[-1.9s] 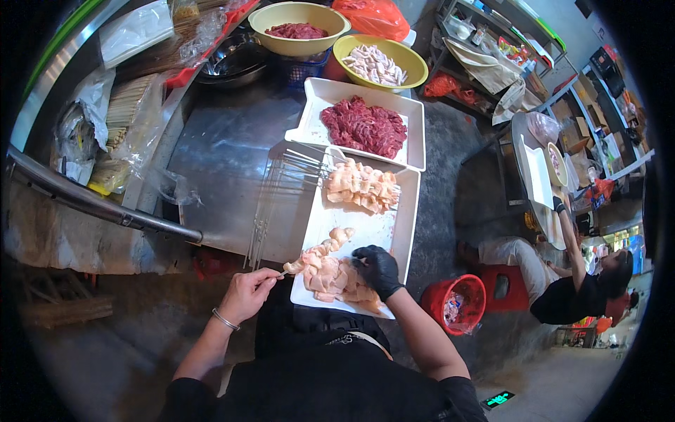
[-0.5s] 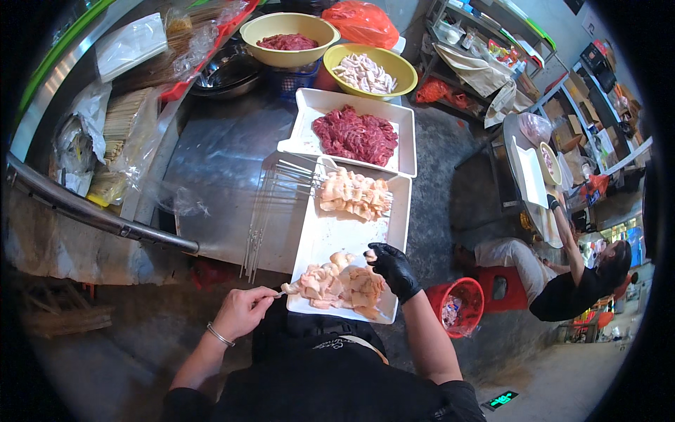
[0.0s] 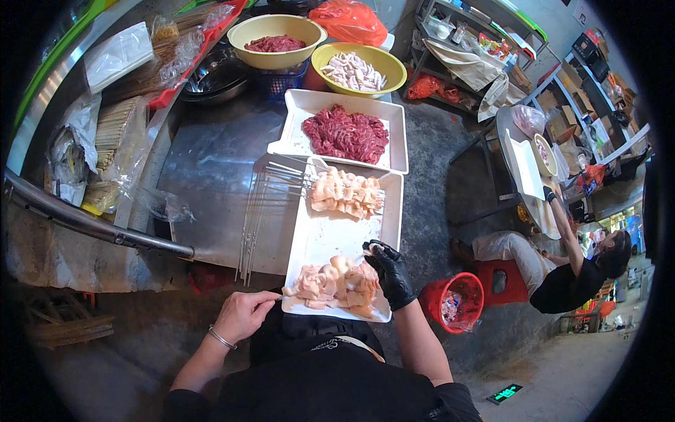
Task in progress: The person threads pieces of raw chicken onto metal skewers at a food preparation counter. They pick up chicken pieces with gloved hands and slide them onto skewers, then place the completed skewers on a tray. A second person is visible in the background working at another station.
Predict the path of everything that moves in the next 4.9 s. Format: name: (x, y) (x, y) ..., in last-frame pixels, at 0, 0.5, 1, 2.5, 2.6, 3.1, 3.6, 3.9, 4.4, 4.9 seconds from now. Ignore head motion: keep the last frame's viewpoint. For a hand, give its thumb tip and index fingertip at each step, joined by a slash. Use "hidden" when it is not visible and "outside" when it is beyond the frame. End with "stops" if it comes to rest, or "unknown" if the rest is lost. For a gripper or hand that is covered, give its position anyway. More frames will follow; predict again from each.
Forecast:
metal skewer loaded with chicken: (322, 277) (331, 284) (323, 276) (326, 272) (327, 273) (335, 278) (334, 277) (336, 278) (338, 280) (343, 266)
left hand: (272, 303)/(276, 298) (278, 305)/(282, 301) (275, 300)/(278, 295) (275, 293)/(279, 288) (278, 297)/(282, 293) (286, 303)/(291, 298) (285, 303)/(289, 297) (289, 301)/(293, 294) (296, 302)/(300, 295) (309, 292)/(308, 287)
right hand: (375, 249)/(370, 241) (382, 245)/(375, 241) (380, 248)/(375, 240) (379, 258)/(374, 250) (378, 262)/(374, 253) (392, 251)/(378, 247) (383, 258)/(375, 251) (384, 261)/(376, 254) (379, 261)/(368, 256) (340, 274)/(329, 273)

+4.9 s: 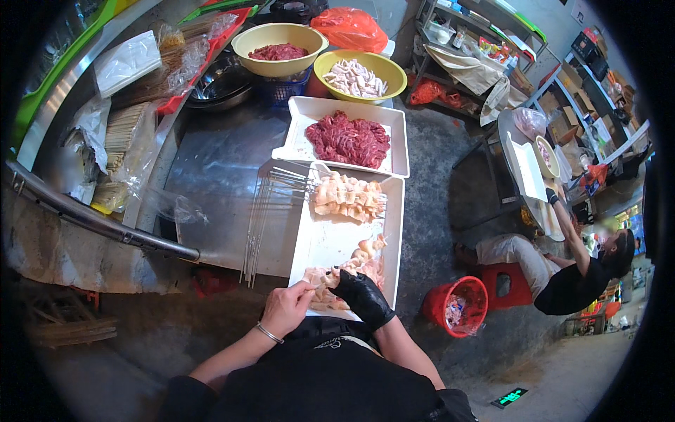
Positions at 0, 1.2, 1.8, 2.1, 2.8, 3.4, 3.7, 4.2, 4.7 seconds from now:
metal skewer loaded with chicken: (346, 268) (351, 262) (340, 186) (340, 190) hidden hidden hidden hidden hidden
thin metal skewer: hidden hidden hidden hidden (246, 210) (323, 285) stops
pale raw chicken piece: hidden hidden hidden hidden (353, 278) (368, 266) (367, 266) (365, 266) (361, 269)
left hand: (312, 292)/(312, 288) (315, 289)/(314, 286) (306, 191)/(304, 191) (273, 195)/(269, 194) (239, 233)/(237, 236) (289, 303)/(293, 301) (290, 304)/(301, 295) (288, 302)/(296, 293) (294, 304)/(304, 295)
right hand: (343, 275)/(332, 275) (342, 274)/(332, 270) (373, 283)/(361, 277) (400, 289)/(392, 283) (357, 287)/(356, 286) (374, 267)/(365, 261) (376, 264)/(368, 260) (374, 268)/(367, 261) (368, 274)/(363, 265)

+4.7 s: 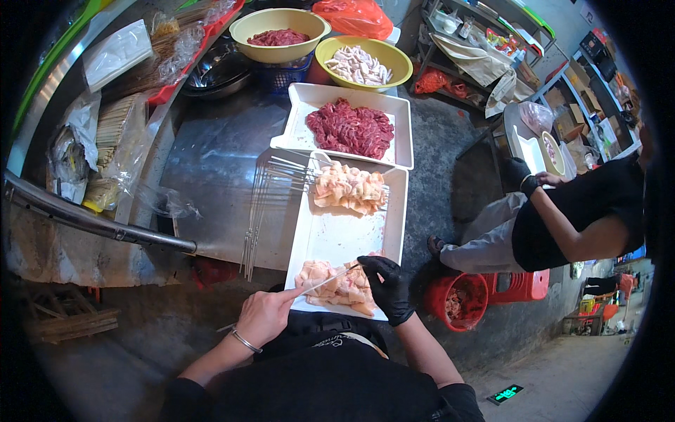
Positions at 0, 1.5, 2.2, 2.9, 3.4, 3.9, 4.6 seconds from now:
thin metal skewer: (320, 283) (329, 284) (298, 276) (320, 286) (324, 287) stops
pale raw chicken piece: (361, 264) (366, 267) (353, 271) (337, 276) (339, 279) (340, 275) (334, 283)
pale raw chicken strip: hidden hidden (332, 286) (363, 262) (366, 264) (369, 262) (363, 272)
left hand: (291, 300)/(301, 291) (306, 299)/(313, 291) (283, 283)/(285, 279) (285, 305)/(288, 302) (293, 306)/(300, 300) (290, 302)/(297, 295) (285, 302)/(296, 296)
right hand: (368, 269)/(363, 260) (369, 272)/(368, 266) (336, 290)/(329, 284) (367, 266)/(356, 253) (364, 271)/(366, 262) (372, 264)/(369, 261) (372, 273)/(365, 267)

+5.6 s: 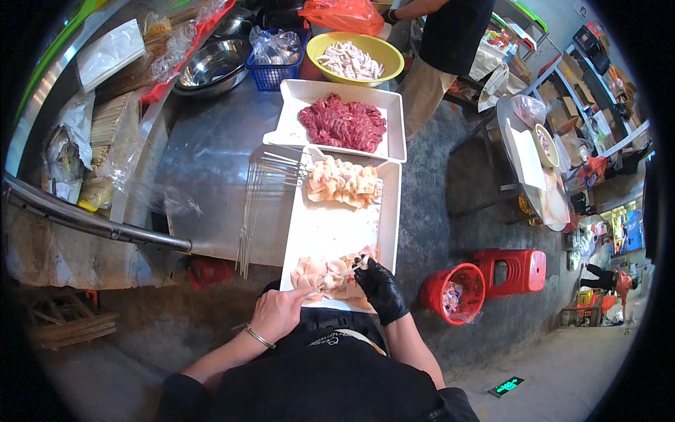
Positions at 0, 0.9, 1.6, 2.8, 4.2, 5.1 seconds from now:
pale raw chicken piece: (333, 280) (328, 282) (325, 278) (324, 282) (325, 277) (320, 279)
pale raw chicken strip: (362, 263) (361, 267) (358, 261) (364, 267) (370, 247) (338, 270)
left hand: (301, 301)/(310, 292) (283, 302)/(292, 295) (282, 300)/(289, 294) (280, 301)/(292, 292) (296, 296)/(307, 289) (290, 292)/(299, 284)
right hand: (370, 262)/(362, 259) (363, 271)/(359, 261) (366, 261)/(362, 254) (374, 265)/(370, 260) (384, 253)/(374, 245) (379, 256)/(376, 246)

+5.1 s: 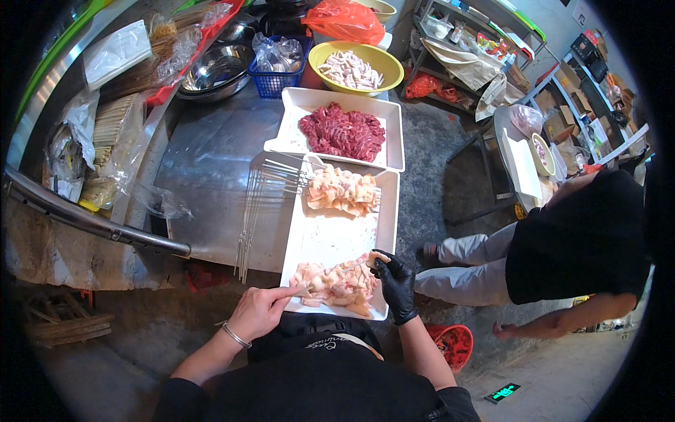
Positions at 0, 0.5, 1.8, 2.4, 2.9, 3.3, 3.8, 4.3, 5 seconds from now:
raw chicken skin piece: (378, 256) (363, 268) (371, 262) (375, 258) (363, 267) (380, 263) stops
right hand: (377, 263)/(374, 254) (363, 276)/(363, 268) (374, 258)/(367, 258) (382, 256)/(370, 253) (365, 276)/(360, 268) (390, 261)/(385, 254) (385, 260)/(379, 252) (378, 265)/(376, 252) (390, 260)/(386, 251)

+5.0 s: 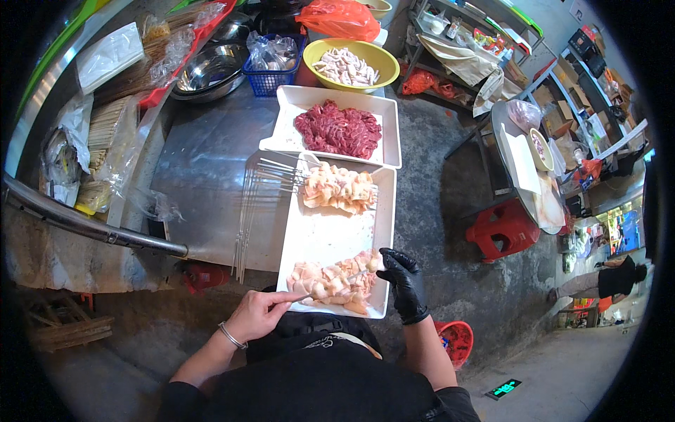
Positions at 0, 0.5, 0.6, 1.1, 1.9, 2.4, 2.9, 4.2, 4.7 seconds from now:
pale raw chicken piece: (319, 290) (315, 291) (315, 291) (314, 289) (318, 290) (312, 290) (326, 295) (331, 290) (336, 292)
pale raw chicken strip: (334, 285) (332, 284) (332, 286) (330, 283) (333, 285) (327, 286) (340, 290) (342, 280) (348, 283)
left hand: (290, 304)/(300, 294) (285, 303)/(296, 293) (286, 304)/(297, 293) (282, 303)/(294, 293) (287, 305)/(297, 297) (277, 301)/(291, 296) (295, 308)/(307, 300) (309, 312)/(316, 300) (313, 313)/(321, 300)
right hand: (387, 258)/(383, 249) (384, 264)/(378, 261) (386, 263)/(381, 262) (384, 264)/(378, 261) (374, 268)/(371, 260) (382, 269)/(374, 265) (384, 270)/(378, 266) (382, 245)/(369, 238) (385, 253)/(377, 249)

